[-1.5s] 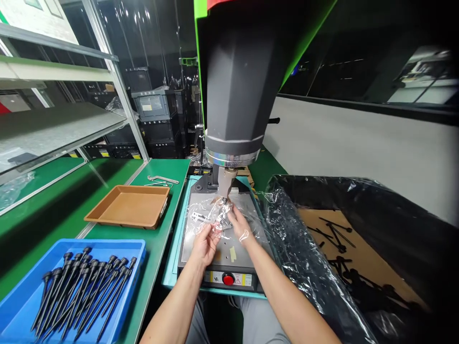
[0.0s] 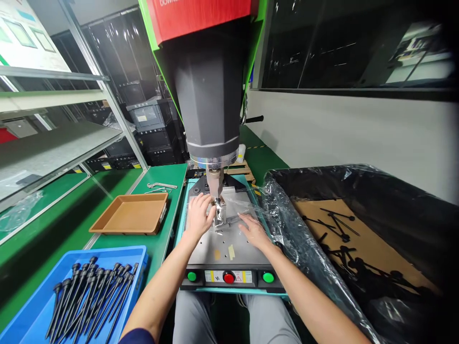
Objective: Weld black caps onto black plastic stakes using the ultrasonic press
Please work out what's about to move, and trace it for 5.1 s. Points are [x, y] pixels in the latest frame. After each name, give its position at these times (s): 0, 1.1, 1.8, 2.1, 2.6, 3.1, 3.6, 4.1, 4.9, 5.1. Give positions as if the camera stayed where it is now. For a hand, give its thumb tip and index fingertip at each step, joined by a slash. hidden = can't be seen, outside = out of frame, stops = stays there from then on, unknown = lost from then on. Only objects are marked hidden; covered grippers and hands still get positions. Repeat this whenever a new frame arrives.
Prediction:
clear plastic film sheet: [228, 212] [230, 218] [230, 218] [230, 218] [230, 218] [230, 218] [221, 217] [221, 214] [226, 224] [226, 224]
black plastic stake with cap: [217, 203] [217, 203] [217, 203] [217, 203] [217, 203] [217, 203] [217, 203] [219, 200] [228, 261] [226, 266]
left hand: [217, 208]/[214, 201] [200, 220]/[194, 208] [192, 275]/[181, 266] [191, 279]/[183, 266] [185, 264]/[177, 258] [202, 222]/[207, 225] [205, 221]/[208, 221] [204, 207]/[208, 205] [210, 250]/[208, 244] [226, 281]/[224, 267]
right hand: [241, 225]/[236, 215] [262, 281]/[256, 276] [271, 278]/[281, 273] [273, 282]/[281, 274] [273, 284]/[281, 273] [259, 283]/[261, 270] [213, 241]/[207, 231] [217, 200]/[216, 196] [227, 269]/[225, 255] [226, 278]/[223, 261]

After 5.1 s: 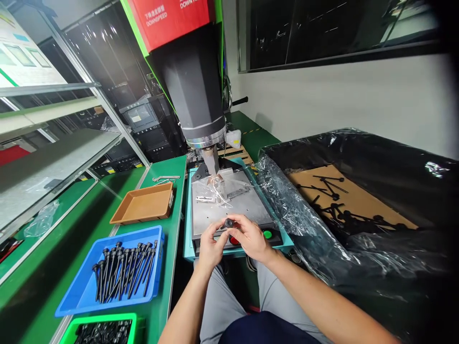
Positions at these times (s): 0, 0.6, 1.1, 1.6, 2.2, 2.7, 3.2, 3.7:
left hand: [229, 232]/[227, 224] [237, 246]/[241, 246] [234, 245]/[239, 243] [235, 247]/[239, 248] [233, 248]/[236, 251] [233, 249]/[234, 252] [236, 252]/[239, 252] [236, 252]/[238, 254]
right hand: [229, 229]/[226, 219] [231, 230]/[232, 216] [229, 233]/[228, 219] [224, 237]/[227, 229] [221, 239]/[225, 233] [220, 238]/[225, 235] [220, 230]/[227, 236] [218, 234]/[223, 236]

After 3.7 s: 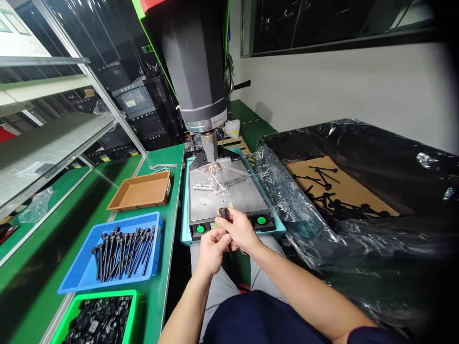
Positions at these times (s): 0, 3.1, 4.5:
black plastic stake with cap: [224, 214] hidden [230, 239]
left hand: [232, 234]/[235, 236] [213, 242]/[211, 231] [228, 241]/[229, 231]
right hand: [216, 218]/[220, 220] [289, 244]/[287, 243] [231, 240]/[228, 249]

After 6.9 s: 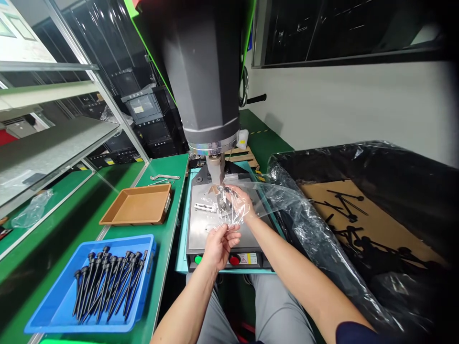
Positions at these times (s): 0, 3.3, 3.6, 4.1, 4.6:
clear plastic film sheet: [252, 203] [268, 213] [269, 212] [261, 211] [262, 212]
left hand: [227, 223]/[234, 227] [214, 203]/[215, 208] [223, 191]/[222, 201] [215, 200]/[214, 204] [214, 205]/[214, 208]

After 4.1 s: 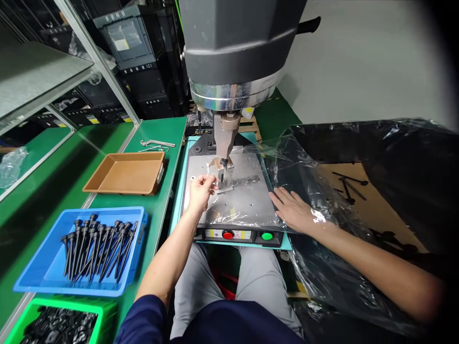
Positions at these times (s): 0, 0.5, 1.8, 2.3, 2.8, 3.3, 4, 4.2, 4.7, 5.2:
clear plastic film sheet: [264, 189] [264, 191] [264, 190] [268, 189] [268, 189] [268, 189] [268, 189] [268, 189] [265, 190] [268, 201]
left hand: [216, 175]/[213, 179] [214, 181]/[212, 184] [210, 158]/[207, 166] [183, 177]/[183, 178] [190, 236]/[180, 228] [189, 231]/[181, 228] [187, 221]/[178, 211] [209, 202]/[197, 188] [217, 215]/[213, 217] [226, 211]/[221, 209]
right hand: [278, 207]/[271, 193] [259, 215]/[262, 199] [257, 234]/[258, 226] [272, 247]/[272, 240] [269, 239]/[280, 231] [268, 237]/[280, 230] [270, 240]/[279, 230] [269, 242]/[281, 231] [237, 254]/[233, 242] [225, 182]/[232, 169]

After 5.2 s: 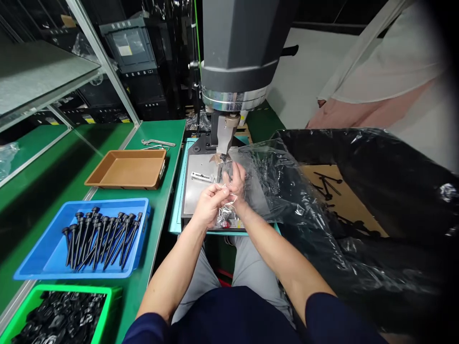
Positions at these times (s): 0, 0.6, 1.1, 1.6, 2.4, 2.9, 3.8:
clear plastic film sheet: [264, 183] [260, 178] [260, 185] [255, 194] stops
black plastic stake with cap: [224, 161] [229, 160] [227, 234] [234, 259] [229, 265] [227, 265] [221, 261]
left hand: [231, 190]/[225, 192] [220, 174]/[216, 180] [209, 190]/[204, 188] [239, 270]/[234, 253] [227, 266]/[227, 253] [226, 267]/[226, 255] [217, 260]/[221, 247]
right hand: [225, 174]/[231, 163] [222, 158]/[225, 156] [221, 240]/[222, 232] [230, 266]/[230, 248] [229, 276]/[231, 259] [227, 276]/[233, 265] [222, 278]/[227, 280]

